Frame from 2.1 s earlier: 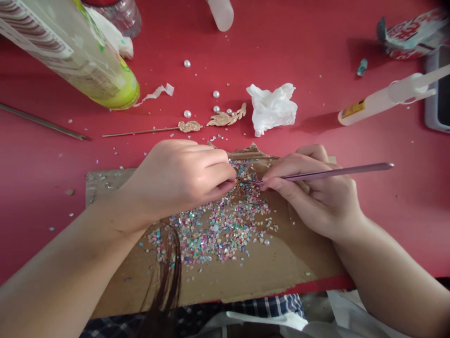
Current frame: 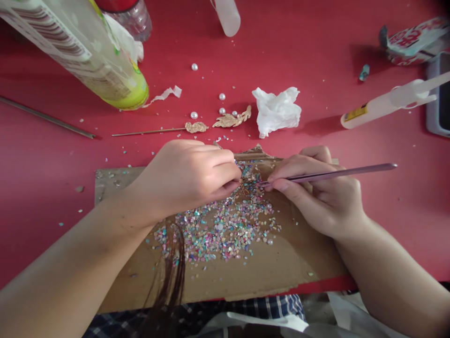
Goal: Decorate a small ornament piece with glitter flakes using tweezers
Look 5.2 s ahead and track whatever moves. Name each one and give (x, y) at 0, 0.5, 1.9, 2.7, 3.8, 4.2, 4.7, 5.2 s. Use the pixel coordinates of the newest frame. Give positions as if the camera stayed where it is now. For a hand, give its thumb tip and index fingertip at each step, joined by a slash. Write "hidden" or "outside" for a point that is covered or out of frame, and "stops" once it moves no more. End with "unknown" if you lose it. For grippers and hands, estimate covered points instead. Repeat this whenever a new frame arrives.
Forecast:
purple metal tweezers: (328, 175) (327, 174) (330, 172) (326, 172) (322, 170) (321, 172) (319, 170) (347, 165)
right hand: (271, 178)/(271, 189) (270, 178)/(270, 189) (275, 175)/(273, 188) (271, 177)/(268, 188) (272, 172)/(267, 187) (273, 176)/(269, 186) (272, 173)/(268, 188) (297, 168)/(286, 178)

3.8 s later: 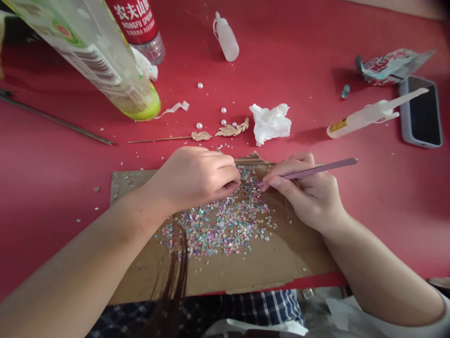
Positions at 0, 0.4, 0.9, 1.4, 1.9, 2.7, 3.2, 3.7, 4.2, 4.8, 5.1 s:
purple metal tweezers: (308, 172) (308, 173) (306, 172) (323, 167) (422, 133) hidden outside (400, 188) (387, 182) (383, 178) (379, 178)
left hand: (234, 176)/(226, 182) (233, 176)/(227, 182) (234, 177)/(227, 182) (233, 177)/(227, 181) (235, 177)/(226, 179) (204, 174)/(196, 174) (129, 224)/(116, 194) (134, 205)/(109, 183) unknown
right hand: (267, 174)/(263, 188) (268, 178)/(265, 187) (267, 175)/(264, 189) (286, 170)/(277, 178) (419, 114)/(390, 134) unknown

